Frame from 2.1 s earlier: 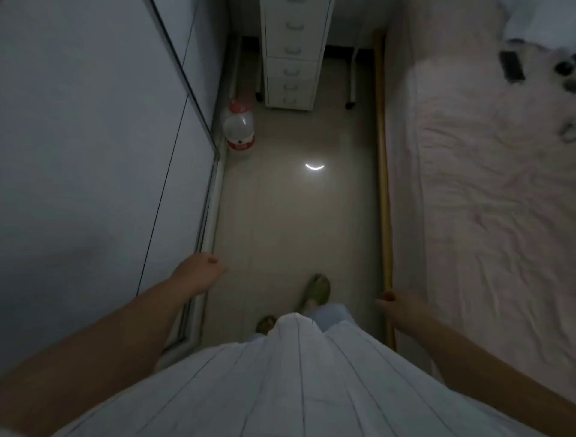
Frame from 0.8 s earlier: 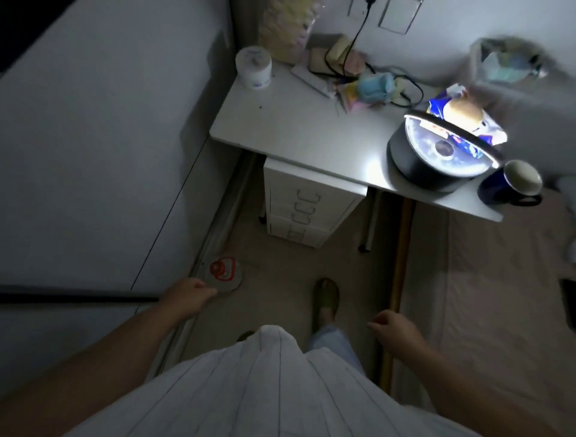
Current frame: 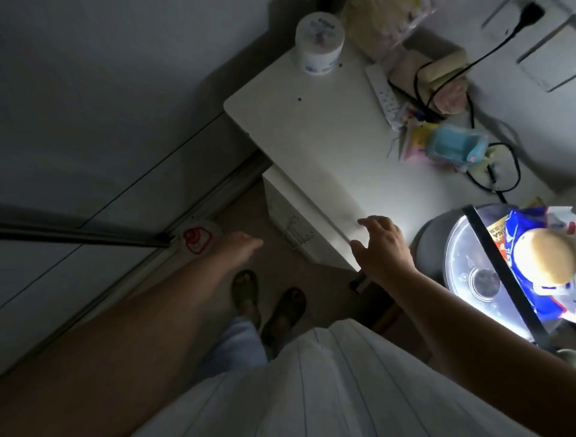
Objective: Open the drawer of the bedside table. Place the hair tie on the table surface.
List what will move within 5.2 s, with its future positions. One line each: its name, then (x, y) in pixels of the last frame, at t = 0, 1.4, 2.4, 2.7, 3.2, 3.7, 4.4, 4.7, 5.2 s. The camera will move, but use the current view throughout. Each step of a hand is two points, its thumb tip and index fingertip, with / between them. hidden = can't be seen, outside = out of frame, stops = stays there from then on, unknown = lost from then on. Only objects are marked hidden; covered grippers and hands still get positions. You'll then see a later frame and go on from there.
white drawer with metal handle: (304, 225) (290, 241) (285, 250) (279, 254) (275, 259) stops
black hair ties: hidden (228, 250) (228, 250) (228, 250) (228, 250) (228, 250) (228, 250) (231, 248) (239, 248)
left hand: (260, 237)/(261, 249) (256, 235)/(267, 242) (231, 262)/(244, 268) (225, 269)/(232, 274) (217, 279)/(224, 285) (207, 275)/(213, 280) (220, 228)/(222, 228) stops
right hand: (354, 238)/(359, 216) (341, 251)/(348, 215) (289, 315)/(295, 307) (282, 322)/(289, 315) (271, 330)/(279, 324) (272, 327)/(279, 322) (257, 252)/(258, 251) (252, 249)/(252, 244) (256, 247)/(254, 247)

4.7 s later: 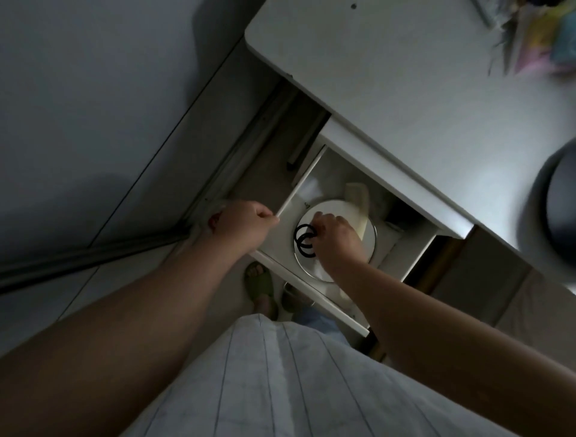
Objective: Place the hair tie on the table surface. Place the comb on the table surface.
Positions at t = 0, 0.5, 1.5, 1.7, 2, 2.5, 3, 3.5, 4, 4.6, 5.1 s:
white drawer with metal handle: (344, 240) (348, 239) (348, 223) (345, 227) (345, 228) (346, 233) (347, 241) (345, 240) (347, 241) (348, 235) (347, 233)
black hair ties: (307, 241) (316, 239) (376, 56) (372, 62) (370, 64) (371, 57) stops
cream plastic comb: (356, 216) (356, 216) (356, 216) (356, 216) (356, 216) (356, 216) (356, 216) (351, 242) (358, 213) (422, 86) (417, 70)
left hand: (278, 214)/(274, 216) (280, 213)/(276, 218) (287, 195)/(285, 190) (283, 198)/(281, 192) (282, 200)/(280, 193) (282, 203)/(281, 196) (282, 209)/(283, 202) (281, 208)/(282, 198) (289, 201)/(286, 202) (287, 200)/(283, 201) (286, 197)/(281, 196)
right hand: (318, 231)/(314, 225) (323, 229)/(319, 229) (388, 47)/(391, 50) (383, 56)/(385, 51) (374, 71)/(367, 69) (377, 84)/(372, 75) (356, 238)/(362, 229) (345, 243)/(360, 240) (358, 223)/(361, 221) (418, 87)/(426, 85) (413, 81)/(421, 82)

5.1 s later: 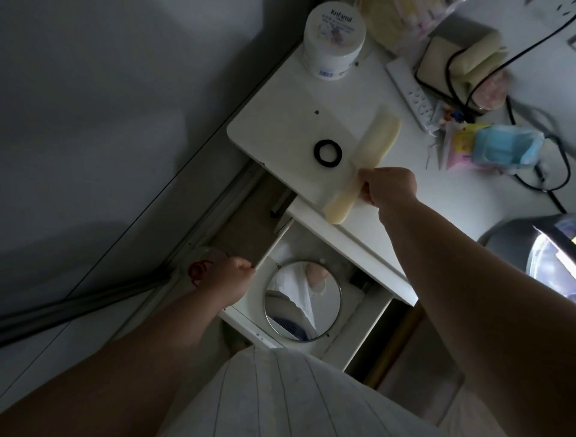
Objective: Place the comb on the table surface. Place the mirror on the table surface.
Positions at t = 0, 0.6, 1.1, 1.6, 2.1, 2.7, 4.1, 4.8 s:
cream plastic comb: (364, 167) (363, 168) (364, 153) stops
round metal-rimmed mirror: (302, 301) (302, 301) (302, 301) (302, 301) (302, 301) (308, 301) (408, 221) (412, 215)
left hand: (255, 265)/(252, 260) (256, 265)/(253, 262) (256, 267)/(253, 264) (257, 275)/(254, 277) (285, 299)/(279, 286) (288, 303)/(288, 292) (389, 215)/(379, 217) (392, 217)/(383, 224)
right hand: (360, 177)/(364, 180) (355, 182)/(373, 166) (338, 183)/(363, 153) (356, 201)/(370, 183) (321, 317)/(326, 306) (320, 313)/(332, 299) (446, 241)/(445, 231) (454, 231)/(455, 222)

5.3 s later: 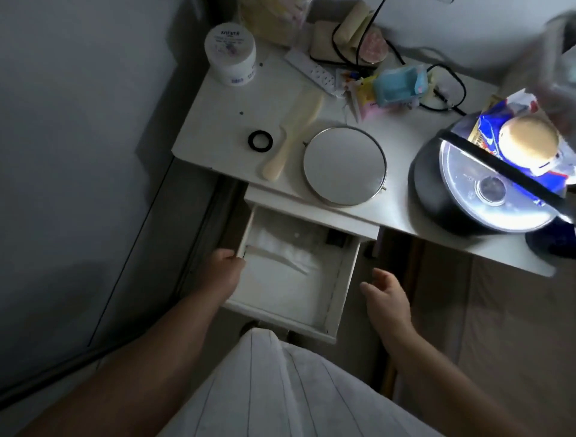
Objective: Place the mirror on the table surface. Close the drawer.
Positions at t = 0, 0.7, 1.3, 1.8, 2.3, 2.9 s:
white drawer with metal handle: (292, 272) (294, 267) (298, 258) (305, 236) (304, 231) (305, 227)
left hand: (244, 261)/(237, 254) (228, 292)/(234, 297) (237, 263)/(245, 268) (255, 208)/(256, 217) (258, 197)/(255, 210) (264, 181)/(266, 184)
right hand: (361, 283)/(372, 266) (331, 332)/(325, 325) (339, 303)/(328, 299) (356, 245)/(345, 245) (364, 236)/(357, 235) (365, 226)/(362, 221)

